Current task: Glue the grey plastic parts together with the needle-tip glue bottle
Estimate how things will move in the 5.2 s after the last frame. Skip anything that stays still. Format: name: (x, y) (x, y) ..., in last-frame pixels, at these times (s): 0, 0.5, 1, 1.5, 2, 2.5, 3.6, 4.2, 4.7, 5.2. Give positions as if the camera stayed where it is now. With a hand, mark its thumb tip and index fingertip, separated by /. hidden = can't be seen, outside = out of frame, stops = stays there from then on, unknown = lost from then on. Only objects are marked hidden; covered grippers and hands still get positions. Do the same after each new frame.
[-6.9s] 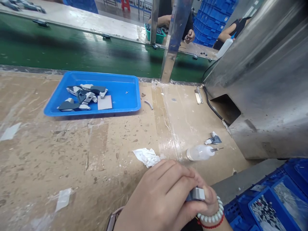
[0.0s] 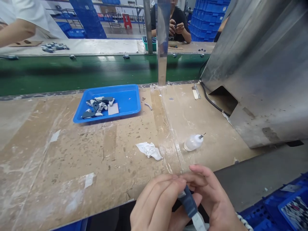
needle-tip glue bottle: (193, 142) (193, 142) (193, 142) (193, 143) (196, 149) (205, 149) (191, 155) (197, 155) (205, 153) (206, 152)
grey and white plastic part: (191, 207) (175, 177) (154, 169) (161, 166) (162, 167) (163, 168) (164, 168) (164, 168) (168, 177) (170, 173)
left hand: (191, 190)/(187, 186) (157, 186)/(161, 166) (152, 176)/(153, 162) (151, 175)/(158, 168) (153, 180)/(163, 173) (153, 178)/(164, 176) (156, 178)/(165, 178) (156, 183)/(165, 177) (163, 186)/(167, 181) (167, 180)/(169, 178)
right hand: outside/(191, 171) (173, 208)/(183, 162) (182, 181)/(189, 165) (185, 151)/(199, 131) (193, 160)/(201, 143) (216, 142)/(205, 144) (195, 157)/(189, 155) (203, 153)/(196, 154) (210, 148)/(203, 150) (205, 150)/(200, 151)

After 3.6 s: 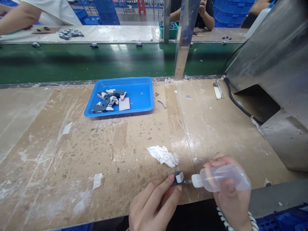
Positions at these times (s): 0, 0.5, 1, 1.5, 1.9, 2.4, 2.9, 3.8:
needle-tip glue bottle: (223, 178) (232, 180) (242, 179) (245, 178) (236, 176) (234, 179) (235, 179) (244, 171)
grey and white plastic part: (178, 178) (178, 179) (183, 190) (186, 187) (184, 182) (183, 182) (182, 181) (183, 184)
left hand: (169, 189)/(179, 190) (169, 196)/(180, 190) (176, 200)/(182, 196) (183, 195)/(185, 192) (176, 183)/(182, 193) (177, 184)/(180, 194) (176, 183)/(178, 195) (174, 193)/(180, 182)
right hand: (225, 178)/(213, 170) (237, 176)/(222, 170) (245, 169)/(230, 167) (238, 170)/(227, 167) (228, 169)/(217, 166) (220, 180)/(215, 170) (226, 181)/(215, 169) (247, 171)/(238, 154)

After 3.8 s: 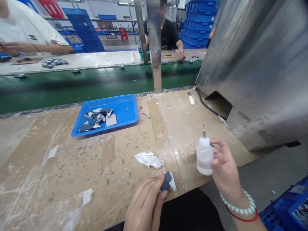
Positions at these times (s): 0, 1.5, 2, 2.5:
needle-tip glue bottle: (205, 156) (189, 152) stops
grey and white plastic part: (168, 182) outside outside outside
left hand: (161, 192)/(166, 180) outside/(203, 228) outside outside
right hand: (209, 156)/(208, 146) outside unknown

